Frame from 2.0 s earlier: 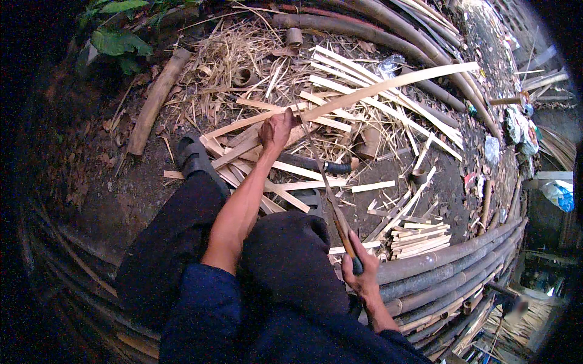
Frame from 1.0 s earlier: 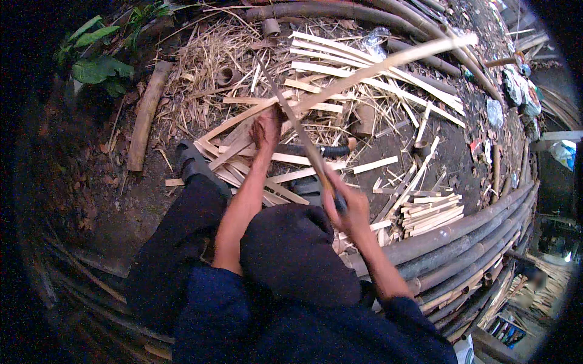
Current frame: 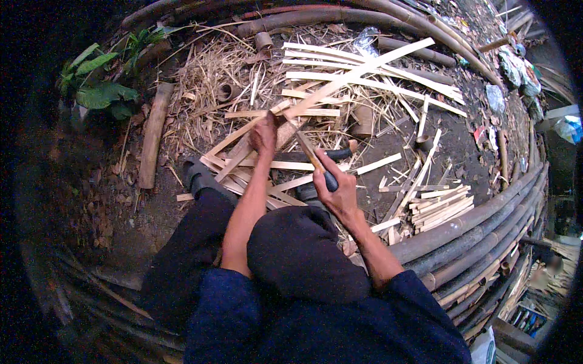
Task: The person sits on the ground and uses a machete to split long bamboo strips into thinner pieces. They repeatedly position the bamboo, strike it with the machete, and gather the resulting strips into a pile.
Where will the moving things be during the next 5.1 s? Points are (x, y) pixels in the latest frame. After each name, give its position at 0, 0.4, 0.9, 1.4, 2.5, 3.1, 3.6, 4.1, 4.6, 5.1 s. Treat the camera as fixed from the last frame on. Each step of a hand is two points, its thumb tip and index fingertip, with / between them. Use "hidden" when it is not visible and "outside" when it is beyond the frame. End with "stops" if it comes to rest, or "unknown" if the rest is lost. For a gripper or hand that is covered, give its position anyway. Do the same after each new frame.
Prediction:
hand saw with black and wood handle: (305, 146) (306, 153) (337, 179) (393, 182) (381, 172) stops
long tan bamboo strip: (337, 84) (335, 105) (346, 119) (357, 129) (274, 89) (180, 150) (189, 110) (236, 152) (235, 159) (225, 160)
short pale bamboo measuring strip: (242, 155) (241, 161) (240, 161) (262, 176) (262, 176) (262, 176) (262, 176) (262, 176) (227, 158) (217, 165)
left hand: (272, 111)/(270, 126) (268, 123)/(263, 126) (266, 121)/(265, 134) (271, 132)/(266, 145) (252, 112)/(283, 78) (176, 156)/(184, 135) (207, 144)/(198, 136) (208, 165)/(198, 154) (173, 189)/(173, 188) (169, 190)/(171, 188)
right hand: (322, 179)/(324, 156) (314, 186)/(318, 162) (371, 244)/(375, 223) (357, 213)/(377, 197) (359, 160)/(363, 139) (265, 151)/(265, 124) (267, 157)/(264, 143) (319, 150)/(299, 140) (238, 157)/(226, 149) (221, 161)/(211, 159)

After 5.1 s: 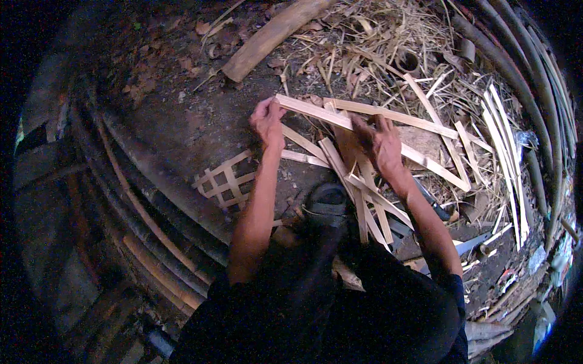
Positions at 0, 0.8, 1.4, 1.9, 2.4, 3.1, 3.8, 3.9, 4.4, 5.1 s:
hand saw with black and wood handle: (460, 248) (460, 248) (460, 248) (460, 248) (443, 249) (476, 309) (446, 268) (449, 277) (440, 277) (458, 286)
long tan bamboo strip: (369, 134) (444, 150) (526, 90) (459, 123) (437, 144) (447, 146) (443, 134) (449, 141) (433, 108) (440, 113)
short pale bamboo measuring strip: (351, 124) (406, 137) (485, 146) (424, 137) (386, 146) (392, 143) (381, 133) (388, 137) (365, 116) (379, 119)
left hand: (275, 100)/(276, 98) (428, 163)/(439, 126) (549, 244)/(557, 215) (467, 191)/(465, 167) (459, 183)/(453, 173) (463, 159)/(449, 160) (454, 150)/(443, 151) (462, 150)/(448, 150) (435, 115)/(427, 112) (452, 128)/(441, 136)
right hand: (367, 133)/(356, 117) (366, 142)/(360, 124) (475, 209)/(490, 187) (419, 162)/(420, 148) (397, 267)/(411, 260) (431, 329)/(451, 332) (413, 308)/(436, 297) (409, 322)/(431, 315) (403, 321)/(423, 311) (422, 312)/(443, 303)

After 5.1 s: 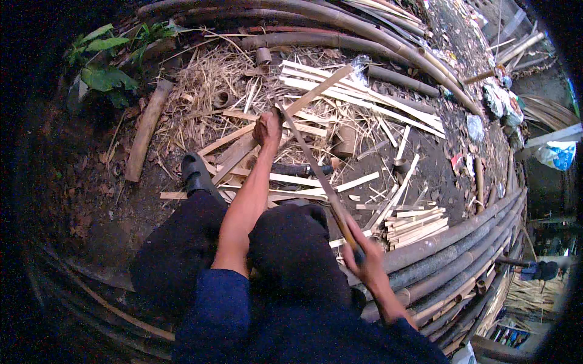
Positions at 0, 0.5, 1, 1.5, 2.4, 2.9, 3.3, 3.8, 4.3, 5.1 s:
hand saw with black and wood handle: (323, 182) (338, 198) (396, 160) (378, 196) (361, 176) stops
long tan bamboo strip: (290, 111) (296, 121) (247, 163) (274, 159) (246, 200) (246, 200) (246, 200) hidden hidden hidden
short pale bamboo measuring strip: (244, 150) (247, 157) (243, 166) (274, 163) (266, 191) (266, 191) (259, 197) (236, 162) (229, 165) (250, 133)
long pale bamboo strip: (366, 105) (366, 105) (366, 105) (366, 105) (363, 104) (276, 117) (267, 144) (263, 143) (270, 140) (325, 100)
left hand: (274, 110)/(275, 122) (285, 115)/(280, 125) (294, 138)/(290, 148) (289, 162)/(289, 147) (201, 182)/(203, 182) (168, 138)/(169, 135) (164, 173)/(161, 172) (166, 172)/(165, 169) (163, 172)/(163, 171) (273, 134)/(270, 119)
right hand: (343, 234)/(347, 209) (359, 261)/(365, 239) (391, 203)/(402, 185) (343, 225)/(357, 213) (328, 94)/(330, 89) (233, 135)/(229, 121) (269, 176)/(261, 168) (236, 158)/(227, 147) (226, 156)/(218, 144) (208, 159)/(198, 149)

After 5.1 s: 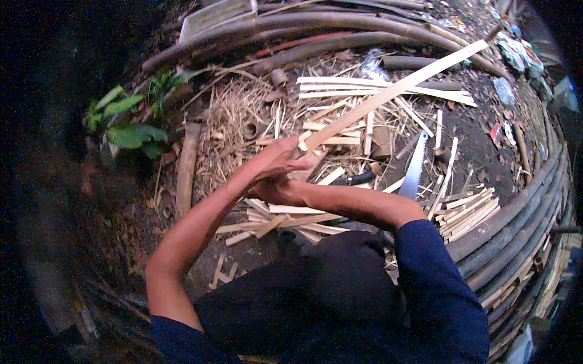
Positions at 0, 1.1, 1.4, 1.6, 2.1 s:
hand saw with black and wood handle: (411, 182) (419, 202) (467, 194) (405, 185) (345, 196)
short pale bamboo measuring strip: (293, 157) (283, 182) (294, 178) (286, 187) (287, 186)
long pale bamboo strip: (355, 114) (368, 116) (369, 119) (357, 121) (359, 118)
left hand: (313, 160)/(307, 145) (312, 159)/(315, 154) (326, 160)/(324, 153) (326, 163)/(322, 154) (317, 155)/(316, 155)
right hand: (257, 191)/(245, 183) (407, 236)/(416, 221) (445, 259)/(468, 238) (413, 243)/(432, 215) (364, 237)/(368, 209)

